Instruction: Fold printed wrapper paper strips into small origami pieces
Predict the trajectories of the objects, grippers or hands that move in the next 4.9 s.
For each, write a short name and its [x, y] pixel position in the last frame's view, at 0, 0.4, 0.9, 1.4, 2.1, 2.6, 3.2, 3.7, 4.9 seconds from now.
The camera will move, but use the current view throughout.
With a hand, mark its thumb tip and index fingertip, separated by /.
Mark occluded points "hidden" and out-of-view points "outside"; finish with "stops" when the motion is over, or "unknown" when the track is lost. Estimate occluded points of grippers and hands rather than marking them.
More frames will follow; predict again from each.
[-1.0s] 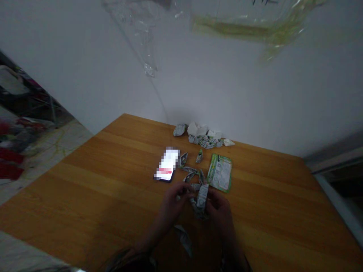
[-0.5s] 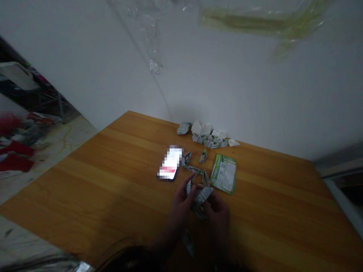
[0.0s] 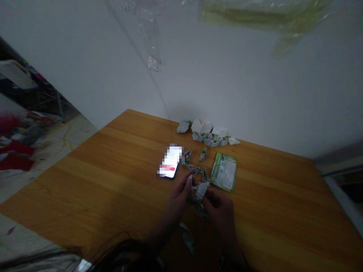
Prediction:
nested stack of folded paper boats: [199, 190] [196, 189] [195, 190] [202, 190] [196, 194] [183, 188] [167, 187] [171, 186] [178, 185]
folded printed paper boat: hidden hidden hidden hidden hidden [180, 209] [180, 209] [174, 218] [160, 179]
left hand: [191, 179]/[195, 171] [192, 180]/[195, 172] [193, 180]/[194, 172] [201, 187]/[205, 178] [190, 193]/[187, 194] [187, 181]/[191, 177] [170, 181]/[169, 172] [174, 181]/[173, 175] [171, 179]/[177, 171]
right hand: [201, 196]/[198, 189] [202, 197]/[196, 192] [200, 198]/[195, 192] [200, 199]/[198, 201] [197, 199]/[195, 193] [194, 194]/[193, 194] [195, 213]/[191, 213] [189, 209]/[187, 209] [185, 189]/[182, 187]

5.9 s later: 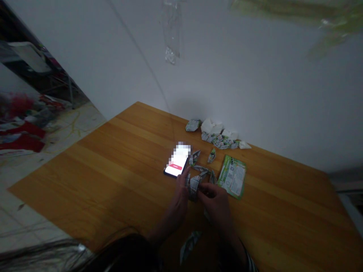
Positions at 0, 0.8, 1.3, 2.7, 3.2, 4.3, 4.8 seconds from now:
nested stack of folded paper boats: [191, 186] [203, 192] [216, 190] [220, 184] stops
folded printed paper boat: [195, 157] [195, 157] [196, 155] [208, 176] [209, 178] stops
left hand: [189, 181]/[188, 173] [204, 200]/[207, 178] [201, 157]/[200, 157] [205, 175]/[207, 169] [208, 176]/[208, 172] [211, 176]/[213, 175] [212, 179]/[213, 178]
right hand: [197, 192]/[195, 187] [201, 201]/[199, 203] [217, 197]/[215, 196] [221, 190]/[219, 189] [221, 191]/[219, 192] [223, 193]/[221, 195] [221, 193]/[220, 197]

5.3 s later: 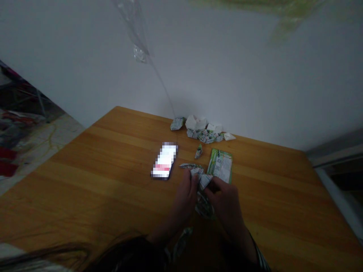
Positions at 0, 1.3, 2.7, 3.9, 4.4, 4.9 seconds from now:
nested stack of folded paper boats: [205, 181] [200, 176] [165, 170] [183, 171] [161, 166] [160, 166]
small green-tipped paper boat: [199, 152] [199, 152] [198, 152] [191, 172] hidden hidden
left hand: [197, 175]/[200, 175] [202, 176]/[202, 178] [165, 164]/[168, 164] [184, 173]/[185, 169] [160, 164]/[163, 162] [159, 164]/[162, 162]
right hand: [206, 187]/[205, 191] [202, 184]/[200, 185] [202, 152]/[202, 151] [192, 175]/[190, 172] [191, 165]/[189, 164] [190, 165]/[189, 167]

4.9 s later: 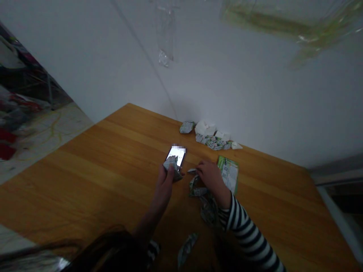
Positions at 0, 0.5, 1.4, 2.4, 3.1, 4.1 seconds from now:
nested stack of folded paper boats: [173, 167] [178, 166] [189, 167] [196, 169] [200, 167] [233, 146]
folded printed paper boat: [193, 171] [196, 165] [205, 169] [204, 171] hidden hidden
left hand: [173, 165]/[174, 163] [179, 164]/[178, 162] [191, 166]/[191, 166] [198, 168]/[197, 168] [202, 168]/[199, 166] [191, 167]/[187, 163]
right hand: [198, 170]/[197, 171] [200, 165]/[194, 165] [208, 167]/[203, 167] [207, 171]/[203, 168] [203, 172]/[202, 169] [234, 151]/[233, 150]

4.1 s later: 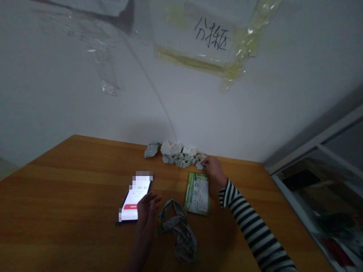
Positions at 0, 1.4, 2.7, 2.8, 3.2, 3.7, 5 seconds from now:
folded printed paper boat: [165, 210] [166, 209] [161, 202] [161, 202] [167, 200] [165, 199] [150, 204]
folded printed paper boat: [179, 209] [179, 209] [180, 198] [178, 198] [172, 200] [173, 200] hidden
left hand: [153, 201]/[152, 196] [165, 214]/[165, 202] [159, 196]/[168, 196] [160, 197]/[167, 196] [166, 200]/[171, 201] [165, 200]/[169, 199] [146, 198]/[152, 197]
right hand: [203, 165]/[202, 164] [197, 220]/[192, 218] [182, 201]/[179, 202] [180, 201]/[175, 199] [173, 205]/[170, 204] stops

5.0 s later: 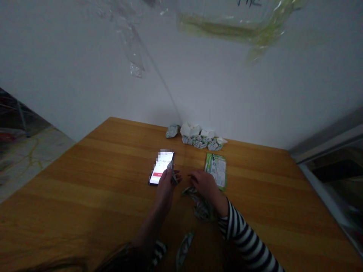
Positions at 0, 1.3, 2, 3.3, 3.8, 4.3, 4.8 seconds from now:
folded printed paper boat: [173, 174] [179, 172] [184, 172] [185, 173] [184, 171] [188, 171] [192, 174]
folded printed paper boat: [189, 191] [185, 174] hidden hidden hidden hidden hidden
folded printed paper boat: [200, 204] [200, 204] [200, 204] [194, 174] [193, 173] [196, 177] [199, 179]
left hand: [171, 167]/[175, 168] [180, 170]/[184, 170] [184, 170]/[187, 170] [185, 171]/[189, 170] [186, 170]/[189, 169] [190, 170]/[193, 170] [193, 173]/[197, 171]
right hand: [193, 179]/[189, 176] [186, 174]/[185, 174] [195, 179]/[192, 175] [198, 174]/[195, 177] [196, 176]/[194, 180] [196, 179]/[192, 179] [198, 182]/[196, 184]

